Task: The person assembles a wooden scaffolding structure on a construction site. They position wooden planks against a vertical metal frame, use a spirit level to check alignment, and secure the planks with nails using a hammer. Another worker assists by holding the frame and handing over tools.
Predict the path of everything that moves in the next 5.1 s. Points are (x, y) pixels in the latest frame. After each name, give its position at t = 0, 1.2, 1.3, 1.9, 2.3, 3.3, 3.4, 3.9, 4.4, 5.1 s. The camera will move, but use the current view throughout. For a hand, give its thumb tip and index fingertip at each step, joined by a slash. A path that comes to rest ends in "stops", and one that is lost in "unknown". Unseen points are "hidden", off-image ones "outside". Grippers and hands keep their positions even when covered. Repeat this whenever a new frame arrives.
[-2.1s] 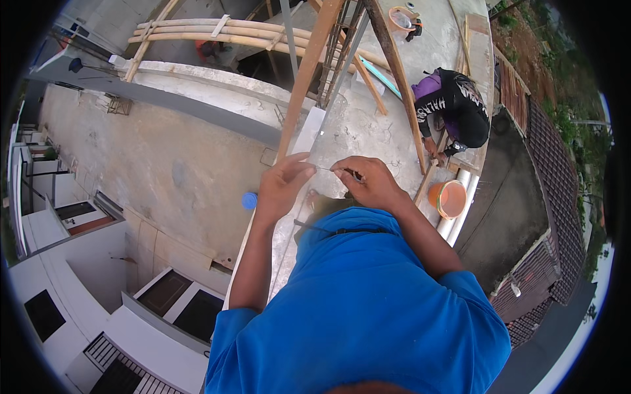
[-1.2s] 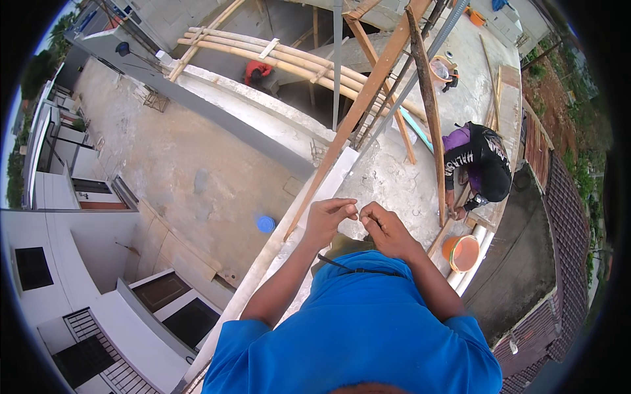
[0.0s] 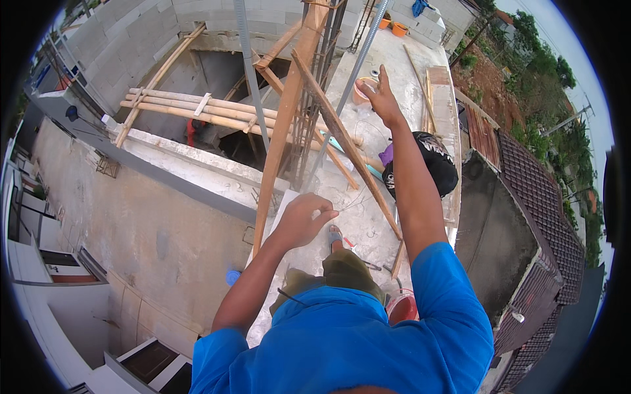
thin tie wire: (345, 208) (329, 152) (328, 147) (325, 143) (327, 142) hidden hidden hidden hidden hidden
rough wooden brace stick: (347, 145) (347, 145) (347, 145) (325, 132) (327, 137) (331, 127) (331, 127) (328, 132) (323, 132) (323, 130)
left hand: (334, 215)/(327, 212) (327, 154)/(319, 153) (325, 149)/(318, 148) (327, 147)/(323, 141) (325, 146)/(318, 144) (312, 114)/(322, 108) (312, 114)/(320, 107) (310, 119)/(317, 111) (301, 119)/(317, 114) (298, 111)/(323, 108)
right hand: (357, 83)/(383, 70) (317, 103)/(311, 99) (317, 103)/(311, 99) (326, 128)/(323, 107) (334, 148)/(328, 120) (336, 136)/(333, 121) (338, 138)/(335, 123) (335, 141)/(333, 125) (364, 139)/(374, 127) (365, 126)/(363, 122)

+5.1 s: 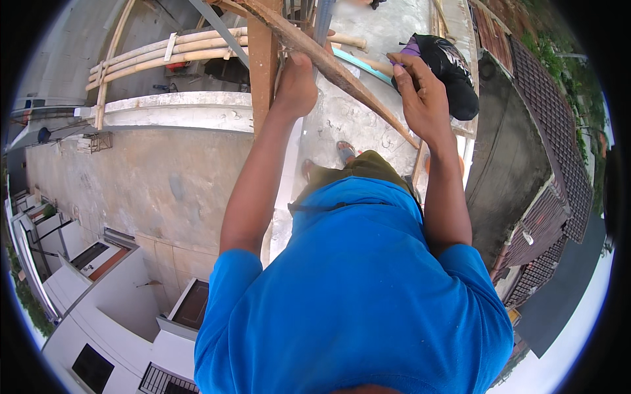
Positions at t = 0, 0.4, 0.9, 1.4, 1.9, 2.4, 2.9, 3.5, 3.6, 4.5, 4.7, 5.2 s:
thin tie wire: hidden hidden hidden hidden hidden hidden hidden (325, 94) (323, 95) (318, 91) (316, 87) (312, 83)
rough wooden brace stick: (335, 73) (330, 67) (333, 70) (342, 68) (341, 61) (338, 62) (338, 74) (342, 84) (345, 83) (337, 84) (332, 72) (325, 68)
left hand: (293, 57)/(330, 36) (296, 57)/(333, 36) (304, 62)/(336, 49) (331, 68)/(330, 41) (340, 66)/(329, 45) (340, 69)/(319, 53) (325, 74)/(310, 63) (304, 73)/(306, 83) (301, 72)/(302, 80) (308, 83)/(305, 88) (312, 85)/(309, 82) (303, 91)/(308, 76)
right hand: (399, 68)/(393, 57) (386, 63)/(379, 53) (358, 39)/(346, 31) (344, 34)/(326, 35) (338, 28)/(322, 26) (353, 34)/(345, 34) (353, 72)/(355, 54) (333, 95)/(328, 84) (331, 93)/(327, 82) (318, 95)/(320, 85) (315, 91)/(317, 79) (321, 86)/(320, 77)

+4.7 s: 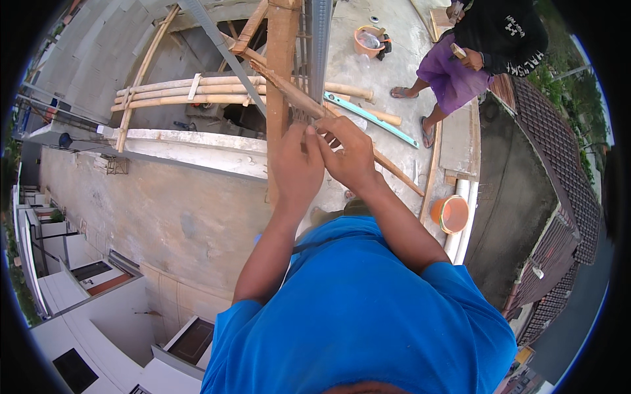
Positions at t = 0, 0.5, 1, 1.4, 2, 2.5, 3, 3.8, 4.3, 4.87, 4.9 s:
thin tie wire: (317, 132) (313, 129) (316, 126) (311, 138) (332, 120) (311, 131) (319, 114) (322, 112) (322, 112) hidden hidden
rough wooden brace stick: (330, 120) (330, 117) (332, 120) (334, 125) (335, 134) (355, 144) (368, 152) (379, 153) (387, 154) (370, 157) (370, 157)
left hand: (314, 131)/(312, 129) (306, 135)/(311, 124) (312, 128)/(310, 129) (297, 154)/(299, 158) (332, 116)/(323, 122) (266, 126)/(276, 126) (291, 100)/(291, 96) (274, 108)/(276, 91) (265, 135)/(272, 105) (297, 105)/(266, 112) (297, 103)/(266, 112)
right hand: (316, 136)/(318, 125) (321, 131)/(320, 124) (325, 123)/(329, 124) (326, 122)/(330, 124) (318, 138)/(323, 133) (315, 124)/(318, 132) (305, 119)/(289, 126) (413, 212)/(412, 213) (416, 174)/(416, 174) (377, 128)/(376, 120) (375, 128)/(374, 120)

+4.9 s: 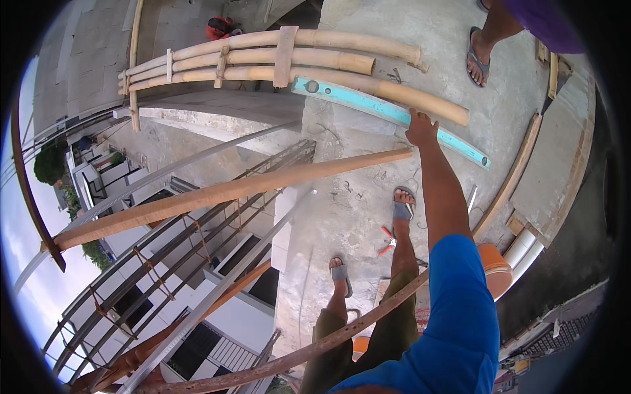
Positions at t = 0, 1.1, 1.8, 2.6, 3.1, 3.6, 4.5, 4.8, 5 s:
left hand: (120, 390)/(115, 356) (138, 369)/(130, 342) outside outside outside unknown
right hand: (413, 129)/(415, 110) outside unknown

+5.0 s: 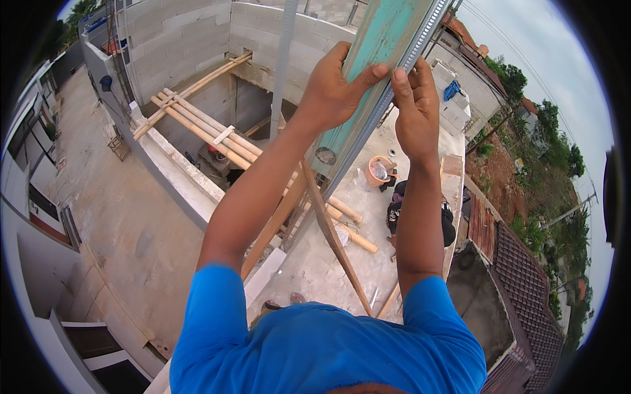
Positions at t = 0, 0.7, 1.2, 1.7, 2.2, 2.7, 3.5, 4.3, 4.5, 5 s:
turquoise spirit level: (392, 25) outside outside outside outside outside outside outside stops
left hand: (390, 70)/(369, 58) (387, 60)/(378, 51) (387, 61)/(375, 55) (384, 59)/(378, 55) (387, 66)/(378, 58) (379, 84)/(380, 74) (390, 81)/(382, 60) (322, 130)/(321, 104) (289, 129)/(280, 109) (314, 219)/(307, 205)
right hand: (397, 71)/(395, 50) (398, 43)/(400, 39) unknown

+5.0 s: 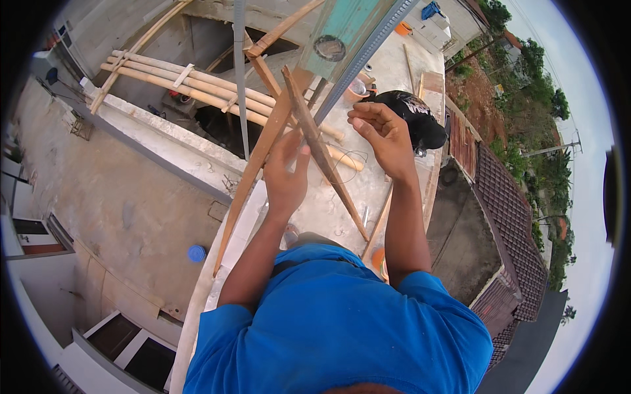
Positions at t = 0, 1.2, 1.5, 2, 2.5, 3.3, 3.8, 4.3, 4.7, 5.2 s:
left hand: (305, 148)/(293, 132) (303, 138)/(306, 125) (308, 132)/(317, 117) (315, 120)/(323, 114) (312, 119)/(325, 115) (329, 125)/(326, 113) (328, 127)/(326, 113) (328, 125)/(326, 115) (331, 127)/(326, 115) (333, 119)/(327, 114)
right hand: (355, 121)/(356, 109) (320, 145)/(327, 147) (323, 149)/(330, 147) (318, 150)/(320, 141) (324, 158)/(323, 150) (317, 144)/(322, 148) (319, 149)/(325, 146) (320, 146)/(325, 146) (319, 145)/(326, 146) (323, 140)/(320, 148)

